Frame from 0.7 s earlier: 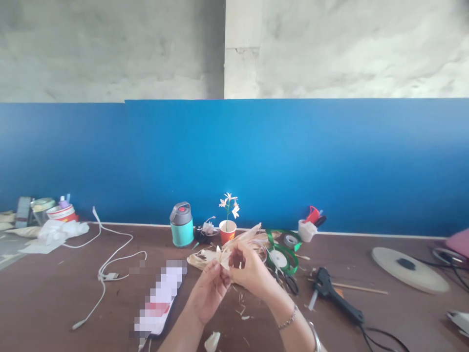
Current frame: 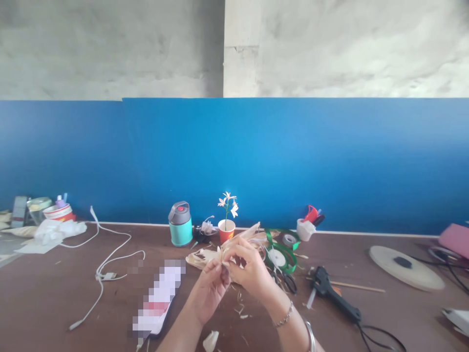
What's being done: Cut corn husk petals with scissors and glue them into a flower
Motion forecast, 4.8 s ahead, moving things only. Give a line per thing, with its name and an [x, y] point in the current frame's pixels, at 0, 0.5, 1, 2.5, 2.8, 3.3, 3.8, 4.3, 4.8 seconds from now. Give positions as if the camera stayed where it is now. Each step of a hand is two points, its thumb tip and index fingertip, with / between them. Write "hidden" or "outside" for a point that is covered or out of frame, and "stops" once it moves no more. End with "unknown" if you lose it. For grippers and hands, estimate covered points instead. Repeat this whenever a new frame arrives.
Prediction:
small corn husk flower: [221, 256] [221, 256] [223, 257] [228, 260] [231, 257] [233, 258] [235, 254] [234, 257] [230, 259]
left hand: [221, 267]/[218, 264] [223, 268]/[221, 267] [223, 269]/[220, 270] [228, 267]/[229, 267] [229, 267]/[230, 264] [229, 267]/[225, 259] [229, 267]/[228, 260] [220, 261]/[222, 261] [224, 263]/[226, 256]
right hand: [229, 263]/[225, 265] [228, 262]/[226, 265] [229, 264]/[227, 267] [229, 268]/[231, 269] [228, 266]/[231, 268] [229, 266]/[232, 271] [234, 260]/[234, 264] [239, 264]/[238, 268] [239, 268]/[233, 269]

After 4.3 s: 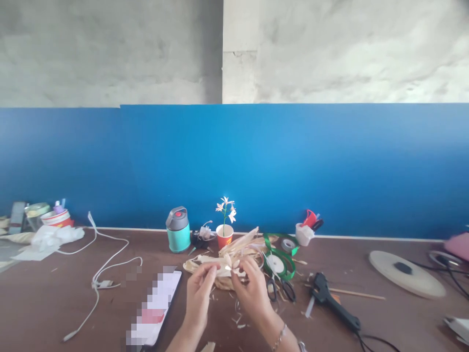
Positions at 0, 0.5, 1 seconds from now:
left hand: [216, 269]/[219, 269] [220, 271]/[223, 263] [226, 278]/[229, 269]

